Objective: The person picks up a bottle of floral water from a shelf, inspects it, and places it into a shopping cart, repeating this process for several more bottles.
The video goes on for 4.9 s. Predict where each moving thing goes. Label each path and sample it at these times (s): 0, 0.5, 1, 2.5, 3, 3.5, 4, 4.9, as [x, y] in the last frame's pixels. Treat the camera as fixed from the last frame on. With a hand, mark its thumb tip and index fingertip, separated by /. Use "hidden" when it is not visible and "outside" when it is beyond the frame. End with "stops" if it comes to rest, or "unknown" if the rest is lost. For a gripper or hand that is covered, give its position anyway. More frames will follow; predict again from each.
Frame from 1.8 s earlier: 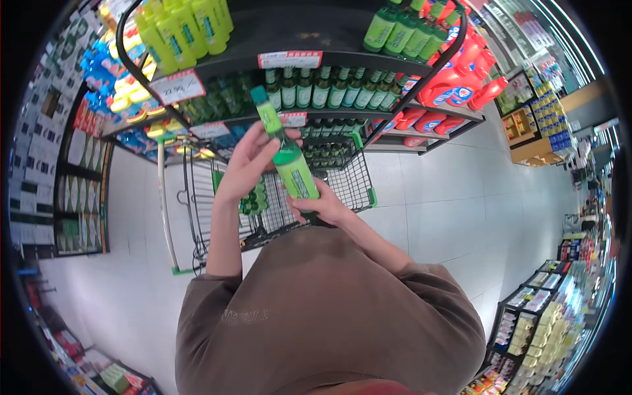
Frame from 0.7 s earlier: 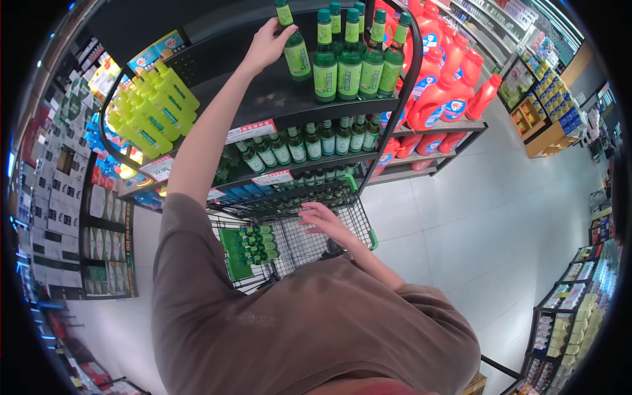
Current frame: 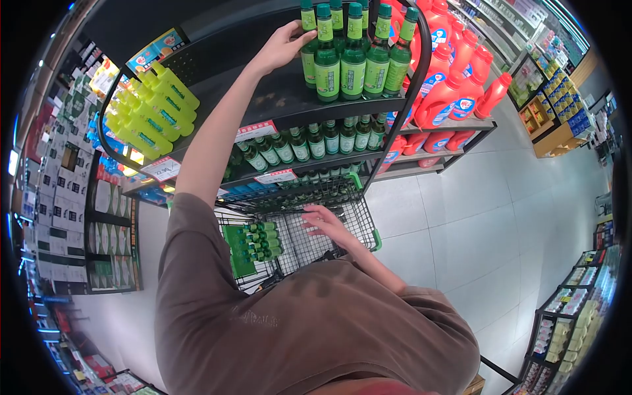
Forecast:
green floral water bottle: hidden hidden hidden [262, 252] [243, 251] [246, 234] [249, 239] [250, 233]
left hand: [315, 32]/[313, 27] [313, 44]/[308, 36] [218, 82]/[228, 78] [263, 254]/[259, 253] [248, 250]/[242, 248] [217, 205]/[216, 211] [214, 199]/[224, 195] [219, 199]/[232, 186]
right hand: [309, 219]/[306, 209] [310, 220]/[307, 213] [313, 233]/[310, 230] [348, 274]/[349, 268] [310, 248]/[311, 242] [270, 224]/[258, 246] [273, 236]/[264, 268] [269, 244]/[267, 257]

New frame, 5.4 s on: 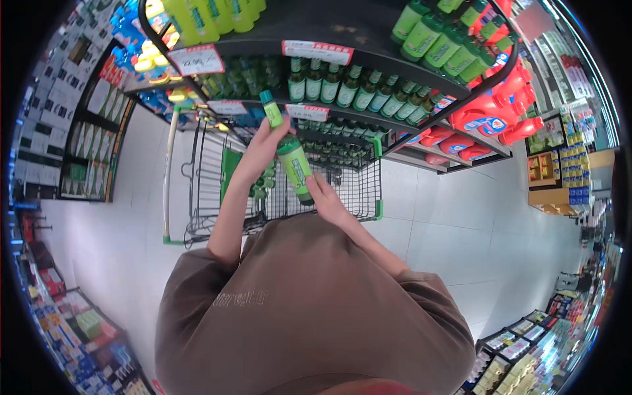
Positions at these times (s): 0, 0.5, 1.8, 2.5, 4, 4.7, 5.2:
green floral water bottle: [290, 155] [323, 95] [411, 18] hidden hidden hidden hidden
green floral water bottle: hidden hidden hidden hidden [252, 192] [260, 198] [290, 178]
left hand: [285, 122]/[289, 122] [326, 100]/[312, 72] [416, 17]/outside [207, 290]/[239, 260] [246, 199]/[247, 198] [262, 198]/[256, 201] [276, 169]/[261, 175]
right hand: [308, 179]/[302, 179] [339, 160]/[326, 158] [344, 213]/[348, 213] [345, 220]/[348, 219] [336, 227]/[339, 222] [338, 219]/[342, 218] [298, 200]/[302, 171]

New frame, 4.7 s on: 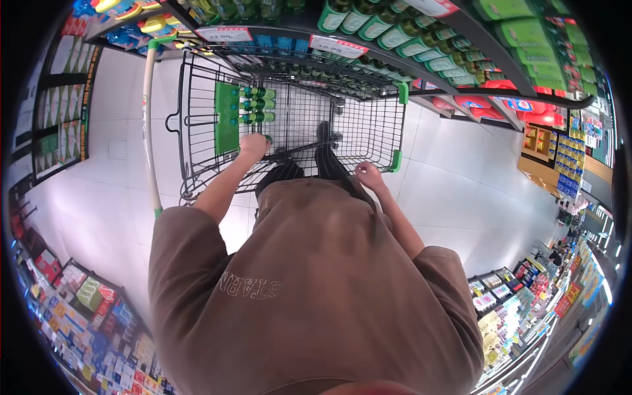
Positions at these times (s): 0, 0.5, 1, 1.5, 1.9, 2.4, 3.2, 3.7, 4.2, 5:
green floral water bottle: hidden hidden hidden hidden hidden hidden [559, 41] [554, 33] [524, 3] hidden
green floral water bottle: [266, 142] [326, 139] [369, 117] [380, 121] [373, 108] [358, 102] [391, 72] outside outside outside
left hand: [268, 143]/[260, 146] [331, 150]/[304, 153] [389, 96]/[382, 93] [407, 101]/[426, 112] [410, 101]/[419, 98] [385, 77]/[406, 94] [448, 116]/[447, 61] [515, 56]/outside unknown
right hand: [355, 169]/[357, 167] [333, 166]/[339, 130] [377, 197]/[363, 175] [394, 208]/[371, 187] [365, 193]/[372, 159] [367, 183]/[373, 150] [400, 155]/[424, 116] unknown

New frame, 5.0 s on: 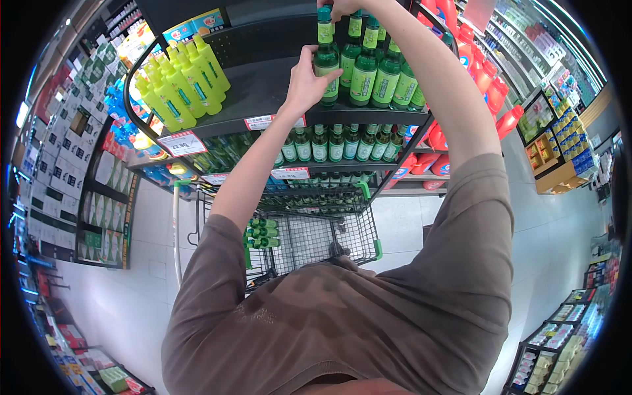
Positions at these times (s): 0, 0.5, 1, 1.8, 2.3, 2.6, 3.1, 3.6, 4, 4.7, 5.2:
green floral water bottle: [327, 12] [324, 53] stops
green floral water bottle: hidden hidden hidden hidden hidden hidden [254, 248] [261, 241] [257, 243] [299, 253] [293, 247]
left hand: [341, 72]/[320, 51] [348, 76]/[329, 53] [343, 95]/[322, 76] [302, 136]/[287, 126] [280, 281]/[277, 282] [269, 272]/[271, 275] [259, 248]/[247, 246] [260, 239]/[255, 239] [259, 241]/[255, 242] [281, 235]/[274, 242] [264, 224]/[287, 217]
right hand: [335, 23]/[325, 12] outside [339, 24]/[341, 12] [325, 16]/outside [320, 244]/[320, 236] [340, 276]/[344, 271] [347, 279]/[340, 270] [334, 282]/[335, 270] [335, 275]/[336, 270] [307, 232]/[296, 249] [313, 234]/[297, 267]

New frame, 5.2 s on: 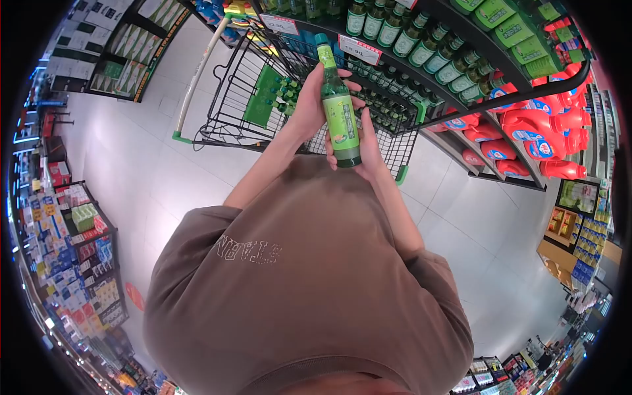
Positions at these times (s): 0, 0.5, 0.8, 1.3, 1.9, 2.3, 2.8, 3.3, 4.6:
green floral water bottle: [339, 109] [361, 94] [374, 91] [358, 83] [400, 3] hidden outside outside hidden
left hand: [321, 65]/[350, 74] [336, 42]/[365, 59] [359, 62]/[369, 60] [359, 84]/[353, 69] [393, 34]/outside unknown
right hand: [368, 108]/[328, 135] [378, 102]/[344, 109] [394, 98]/[359, 116] [351, 115]/[370, 96] [370, 96]/[410, 79] [365, 106]/[386, 91] [372, 110]/[385, 98] [369, 111]/[378, 100] [348, 163]/[350, 159]

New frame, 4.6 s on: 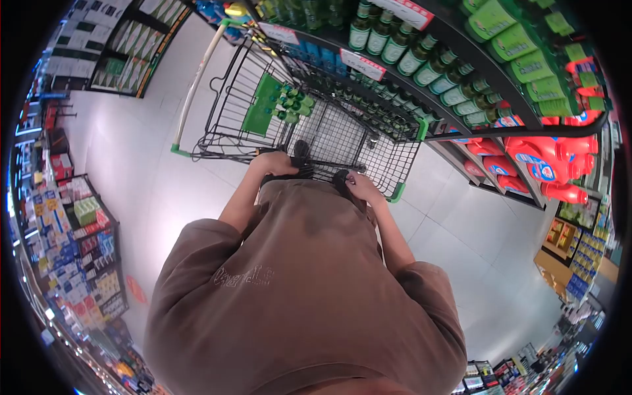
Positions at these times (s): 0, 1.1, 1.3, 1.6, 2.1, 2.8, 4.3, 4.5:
green floral water bottle: [285, 116] [284, 111] [285, 114] [281, 118] [286, 127] [312, 92] [294, 94] [295, 91]
left hand: [296, 170]/[292, 161] [277, 116]/[278, 111] [276, 119]/[280, 113] [278, 122]/[281, 118] [282, 126]/[278, 123] [288, 15]/[326, 36] [278, 19]/[291, 32] [282, 20]/[306, 33]
right hand: [345, 183]/[348, 177] [345, 218]/[348, 219] [344, 225]/[346, 225] [344, 218]/[344, 218] [347, 165]/[348, 164] [339, 85]/[295, 124] [312, 116]/[312, 98] [284, 129]/[303, 103]

